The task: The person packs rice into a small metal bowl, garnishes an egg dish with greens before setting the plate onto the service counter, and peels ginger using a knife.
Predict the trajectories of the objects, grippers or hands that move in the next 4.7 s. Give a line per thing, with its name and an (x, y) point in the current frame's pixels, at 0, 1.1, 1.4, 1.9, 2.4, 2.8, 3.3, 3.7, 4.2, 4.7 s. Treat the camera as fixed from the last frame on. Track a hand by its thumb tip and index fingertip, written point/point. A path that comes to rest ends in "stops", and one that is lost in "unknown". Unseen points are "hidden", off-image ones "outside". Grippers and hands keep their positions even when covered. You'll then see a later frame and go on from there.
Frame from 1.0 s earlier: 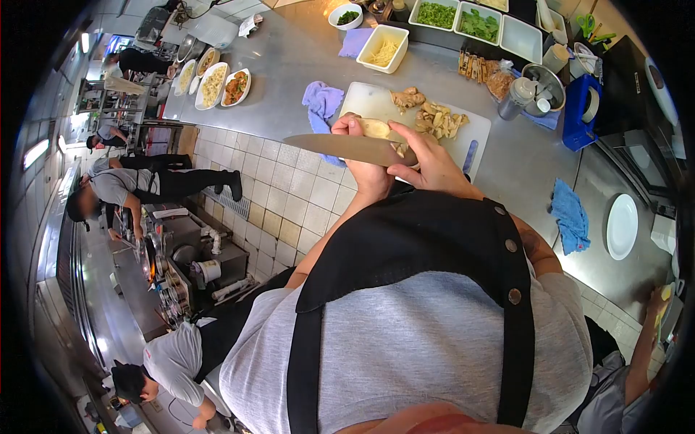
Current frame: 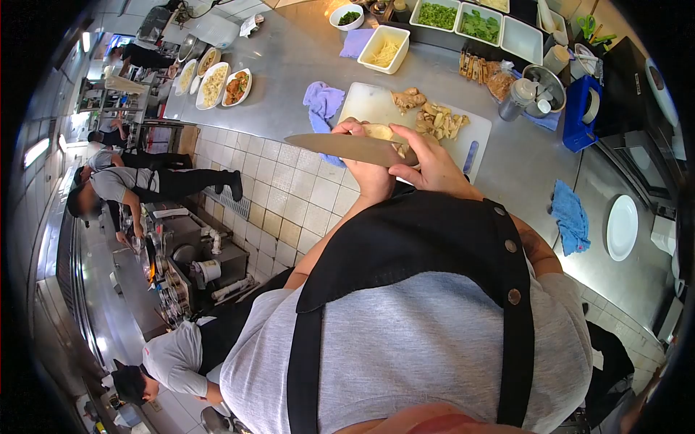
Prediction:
large steel kitchen knife: (356, 149) (359, 133) (360, 149) (360, 156) (358, 164) (351, 163) (356, 163) (363, 139) (359, 163) (360, 153)
partly peeled ginger piece: (381, 133) (388, 129) (391, 142) (386, 140) (382, 141) (392, 147) (383, 141) (394, 141) (387, 145) (392, 145)
left hand: (357, 127)/(357, 126) (373, 122)/(380, 124) (364, 124)/(396, 131) (365, 120)/(384, 121) (355, 125)/(380, 126) (369, 132)/(388, 134) (357, 124)/(384, 123) (385, 136)/(396, 139) (367, 131)/(375, 137) (382, 142)/(379, 139)
right hand: (390, 172)/(398, 127) (395, 161)/(405, 142) (395, 172)/(403, 140) (394, 177)/(395, 133) (393, 182)/(390, 135) (391, 182)/(394, 144) (392, 180)/(392, 133) (397, 167)/(398, 121) (396, 182)/(392, 134) (395, 178)/(397, 141)

